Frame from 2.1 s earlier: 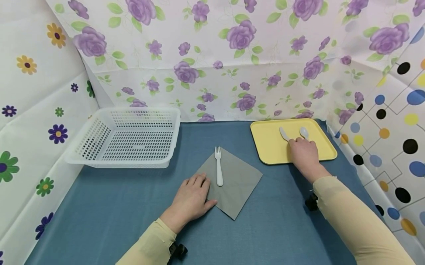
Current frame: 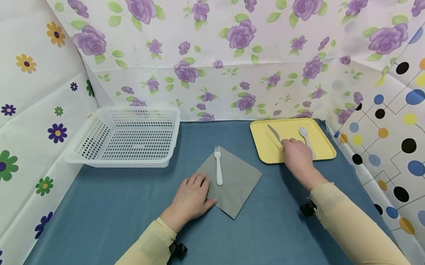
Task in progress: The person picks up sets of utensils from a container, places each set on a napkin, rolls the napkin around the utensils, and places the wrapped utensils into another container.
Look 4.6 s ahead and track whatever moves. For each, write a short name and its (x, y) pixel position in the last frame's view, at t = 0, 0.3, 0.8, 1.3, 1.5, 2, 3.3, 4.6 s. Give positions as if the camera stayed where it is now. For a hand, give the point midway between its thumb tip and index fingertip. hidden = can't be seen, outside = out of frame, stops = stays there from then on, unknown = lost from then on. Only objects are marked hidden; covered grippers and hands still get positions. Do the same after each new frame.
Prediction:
white plastic knife: (280, 139) (276, 140) (268, 141) (263, 143) (260, 144) (253, 146) (235, 155) (229, 164)
right hand: (280, 146) (276, 145) (269, 147) (262, 148) (260, 149) (254, 153) (234, 161) (228, 162)

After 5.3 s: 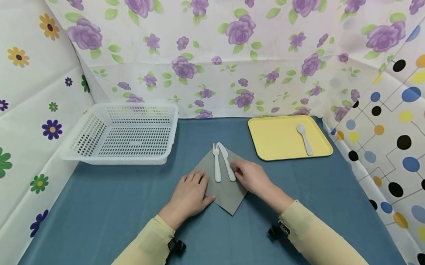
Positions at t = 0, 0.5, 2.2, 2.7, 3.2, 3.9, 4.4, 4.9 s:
right hand: (230, 168) (228, 172) (223, 173) (222, 173) (223, 173) (227, 170) (229, 168) (233, 164)

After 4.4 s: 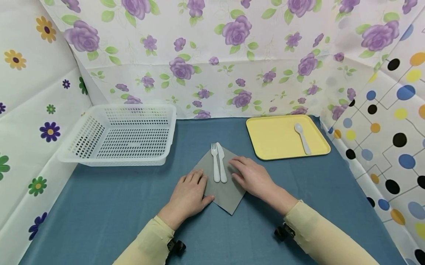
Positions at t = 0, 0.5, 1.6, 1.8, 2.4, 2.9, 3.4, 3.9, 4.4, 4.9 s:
right hand: (228, 168) (232, 164) (243, 158) (245, 156) (253, 153) (258, 149) (263, 147) (268, 145) (271, 142) (273, 141)

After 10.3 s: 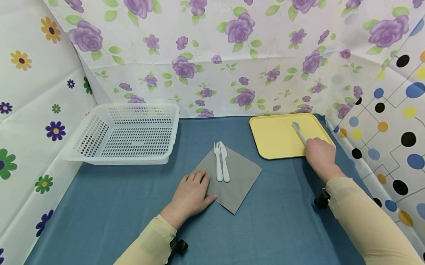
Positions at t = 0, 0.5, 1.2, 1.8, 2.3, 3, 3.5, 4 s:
white plastic spoon: (303, 138) (301, 138) (298, 136) (292, 135) (288, 137) (285, 139) (278, 140) (272, 141)
right hand: (306, 150) (304, 147) (299, 144) (293, 143) (290, 145) (288, 146) (282, 147) (274, 149)

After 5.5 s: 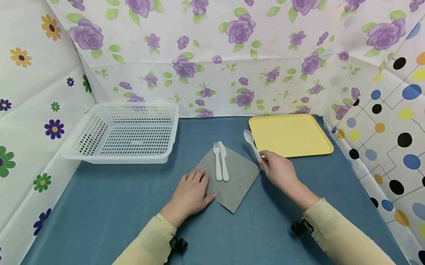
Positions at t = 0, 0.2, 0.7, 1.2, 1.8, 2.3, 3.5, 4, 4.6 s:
white plastic spoon: (255, 149) (254, 150) (249, 151) (244, 155) (239, 158) (236, 158) (233, 161) stops
right hand: (256, 157) (255, 158) (250, 159) (245, 162) (241, 165) (236, 167) (232, 167) stops

